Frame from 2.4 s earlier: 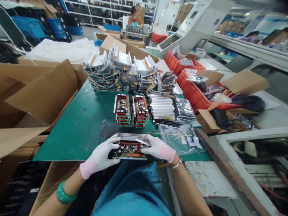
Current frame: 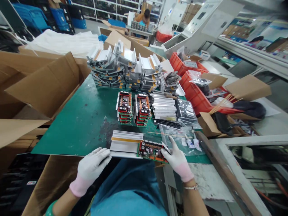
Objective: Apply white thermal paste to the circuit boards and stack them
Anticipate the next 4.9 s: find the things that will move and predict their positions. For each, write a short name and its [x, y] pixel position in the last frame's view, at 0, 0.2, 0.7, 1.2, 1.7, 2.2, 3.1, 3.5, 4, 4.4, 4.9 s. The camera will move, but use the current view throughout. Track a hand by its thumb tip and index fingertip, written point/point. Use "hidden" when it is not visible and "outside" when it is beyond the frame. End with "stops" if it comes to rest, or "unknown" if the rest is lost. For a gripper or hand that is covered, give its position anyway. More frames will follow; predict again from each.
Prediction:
red and green circuit board: [153, 151] [146, 150] [126, 149] stops
narrow silver metal strip: [166, 148] [158, 145] [138, 148] [149, 145] [148, 144] [151, 145] hidden hidden hidden hidden hidden
thin wooden stick: [162, 134] [162, 134] [162, 134] [162, 134] [162, 134] [162, 134] [176, 160] [172, 157] [173, 151] [172, 145] [170, 165]
left hand: [108, 156]/[111, 152] [109, 156]/[110, 152] [109, 157]/[108, 151] [116, 157]/[116, 141] [115, 156]/[115, 142] stops
right hand: [163, 149]/[169, 137] [156, 147]/[161, 133] [137, 151]/[144, 132] [150, 148]/[148, 144] [150, 145]/[146, 144] [164, 141]/[166, 138] [149, 143]/[144, 142] [147, 144]/[143, 144] [144, 142]/[143, 143] [147, 141]/[141, 140] [146, 140]/[145, 142]

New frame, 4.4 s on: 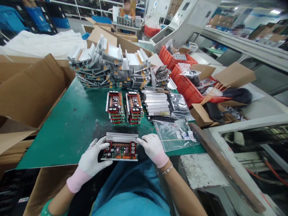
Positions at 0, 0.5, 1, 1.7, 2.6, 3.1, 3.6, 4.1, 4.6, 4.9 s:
thin wooden stick: [167, 140] [167, 160] [159, 130] stops
black plastic cover: hidden hidden hidden hidden hidden hidden [22, 199] [121, 153] [122, 149] [120, 148]
left hand: [109, 159]/[108, 146] [110, 158]/[108, 145] [110, 158]/[108, 145] [102, 177]/[101, 154] outside [19, 207]/[10, 214] outside [112, 172]/[99, 138] [112, 161]/[110, 139] [111, 160]/[111, 141]
right hand: [141, 140]/[136, 140] [141, 139]/[140, 141] [142, 139]/[137, 136] [140, 162]/[136, 156] unknown

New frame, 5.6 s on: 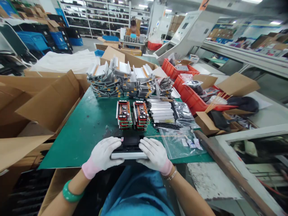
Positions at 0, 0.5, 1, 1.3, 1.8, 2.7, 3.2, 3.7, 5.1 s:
finned aluminum heat sink housing: [130, 155] [129, 158] [131, 143] [129, 142] [130, 143] [130, 142] [130, 141] [133, 141] [133, 144]
black plastic cover: [130, 144] [129, 146] [134, 156] [134, 156] [134, 156] [134, 155] [133, 154] [132, 154] [122, 158]
left hand: [123, 159]/[121, 143] [121, 159]/[122, 148] [130, 168]/[135, 153] [131, 167]/[137, 153] [129, 165]/[137, 153] [130, 165]/[136, 153] [130, 164]/[135, 152] [119, 165]/[126, 143] [118, 170]/[118, 142]
right hand: [137, 159]/[136, 147] [136, 161]/[136, 150] [146, 149]/[148, 137] [143, 147]/[139, 139] [146, 147]/[146, 144] [143, 148]/[140, 146] [143, 147]/[140, 146] [141, 160]/[144, 142] [119, 172]/[117, 161]

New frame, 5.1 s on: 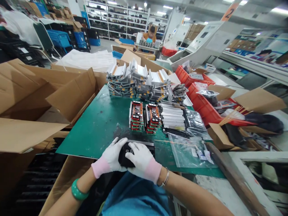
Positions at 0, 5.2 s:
black plastic cover: [130, 155] [145, 154]
left hand: [126, 166]/[128, 139] [138, 164]/[142, 146]

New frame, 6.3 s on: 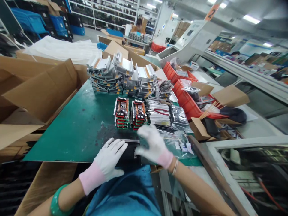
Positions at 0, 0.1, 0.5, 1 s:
finned aluminum heat sink housing: [129, 141] [125, 141] [126, 162] [126, 158]
black plastic cover: [127, 152] [124, 156] [128, 149] [128, 146]
left hand: [121, 168]/[128, 146] [118, 168]/[126, 148] [117, 163]/[124, 147] [119, 158]/[122, 148]
right hand: [139, 143]/[139, 129] [128, 166]/[125, 151] [132, 164]/[130, 152] [133, 161]/[134, 150]

